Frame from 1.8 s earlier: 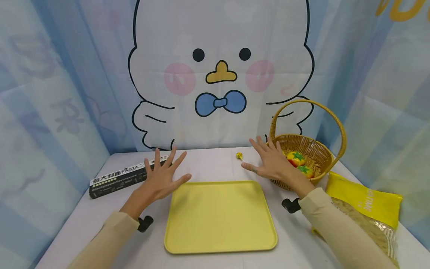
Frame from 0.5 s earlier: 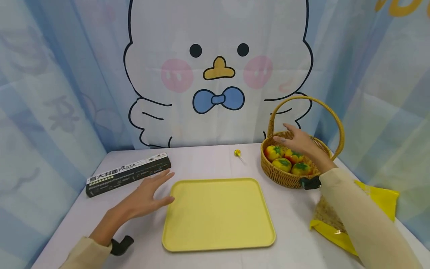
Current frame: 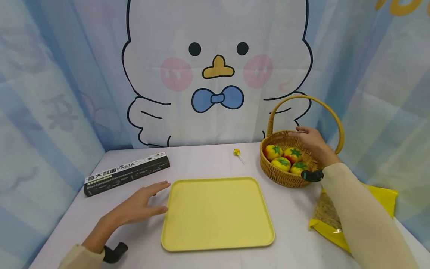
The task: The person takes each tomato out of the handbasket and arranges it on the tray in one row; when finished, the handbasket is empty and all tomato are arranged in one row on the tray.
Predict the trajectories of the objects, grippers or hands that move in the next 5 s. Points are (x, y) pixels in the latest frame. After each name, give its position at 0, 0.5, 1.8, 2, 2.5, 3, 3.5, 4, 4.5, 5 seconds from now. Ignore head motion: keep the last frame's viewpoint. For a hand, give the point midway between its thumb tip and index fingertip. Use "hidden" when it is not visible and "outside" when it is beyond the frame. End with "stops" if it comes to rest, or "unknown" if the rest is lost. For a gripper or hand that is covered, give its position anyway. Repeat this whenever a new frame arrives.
yellow-red tomato with green top: (293, 155) (293, 155) (293, 155) (291, 154) (293, 152) (293, 142) (282, 137) (259, 138) (241, 148) (228, 158)
left hand: (173, 195) (174, 201) (174, 204) (172, 205) (172, 206) stops
right hand: (293, 130) (294, 138) (296, 153) (295, 154) (296, 151) (292, 141) (281, 135) (261, 137) (243, 147) (229, 156)

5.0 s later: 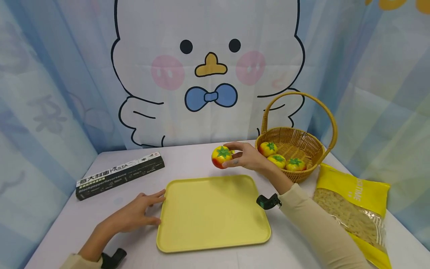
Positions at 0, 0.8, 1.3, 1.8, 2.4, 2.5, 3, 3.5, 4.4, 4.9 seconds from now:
yellow-red tomato with green top: (222, 157) (196, 173) (184, 183) (178, 185) stops
right hand: (224, 155) (198, 171) (186, 181) (180, 182) (179, 182) (179, 182) (179, 183) (187, 179) (236, 145) (261, 132)

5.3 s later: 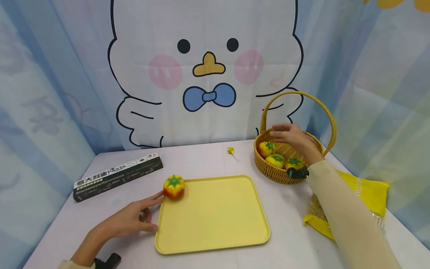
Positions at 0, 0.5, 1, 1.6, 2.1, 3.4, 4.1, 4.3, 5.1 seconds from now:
yellow-red tomato with green top: (266, 149) (266, 149) (266, 149) (266, 148) (266, 149) (268, 137) (251, 141) (245, 144) (221, 163)
right hand: (271, 131) (276, 140) (273, 144) (271, 147) (270, 147) (271, 135) (256, 140) (250, 142) (225, 161)

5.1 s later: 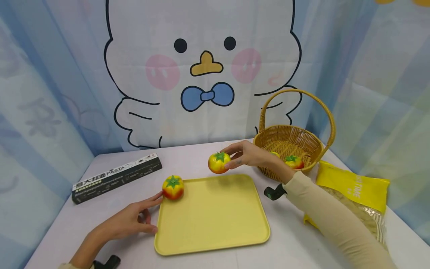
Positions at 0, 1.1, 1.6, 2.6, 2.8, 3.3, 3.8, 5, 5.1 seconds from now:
yellow-red tomato with green top: (219, 163) (197, 182) stops
right hand: (224, 161) (201, 177) (199, 179) (199, 179) (200, 178) (202, 177) (212, 162) (270, 141) (271, 142)

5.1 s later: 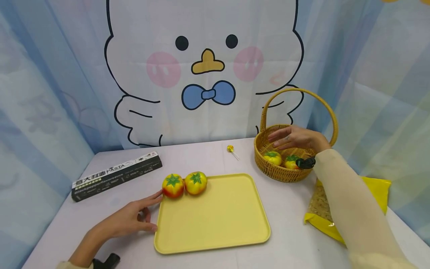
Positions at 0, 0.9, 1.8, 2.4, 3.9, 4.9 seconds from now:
yellow-red tomato with green top: (272, 158) (272, 158) (271, 157) (268, 146) (248, 150) (229, 167)
right hand: (272, 142) (273, 154) (272, 155) (272, 142) (253, 148) (233, 164)

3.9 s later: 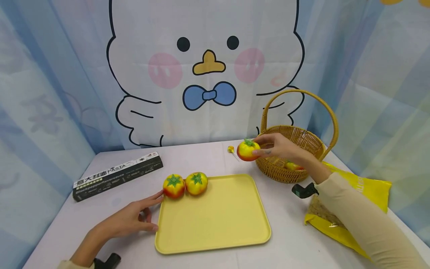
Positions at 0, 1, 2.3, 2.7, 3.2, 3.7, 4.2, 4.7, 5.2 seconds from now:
yellow-red tomato with green top: (249, 150) (229, 168) (220, 181) stops
right hand: (253, 148) (233, 165) (224, 178) (224, 178) (223, 179) (223, 178) (224, 178) (232, 168) (263, 144)

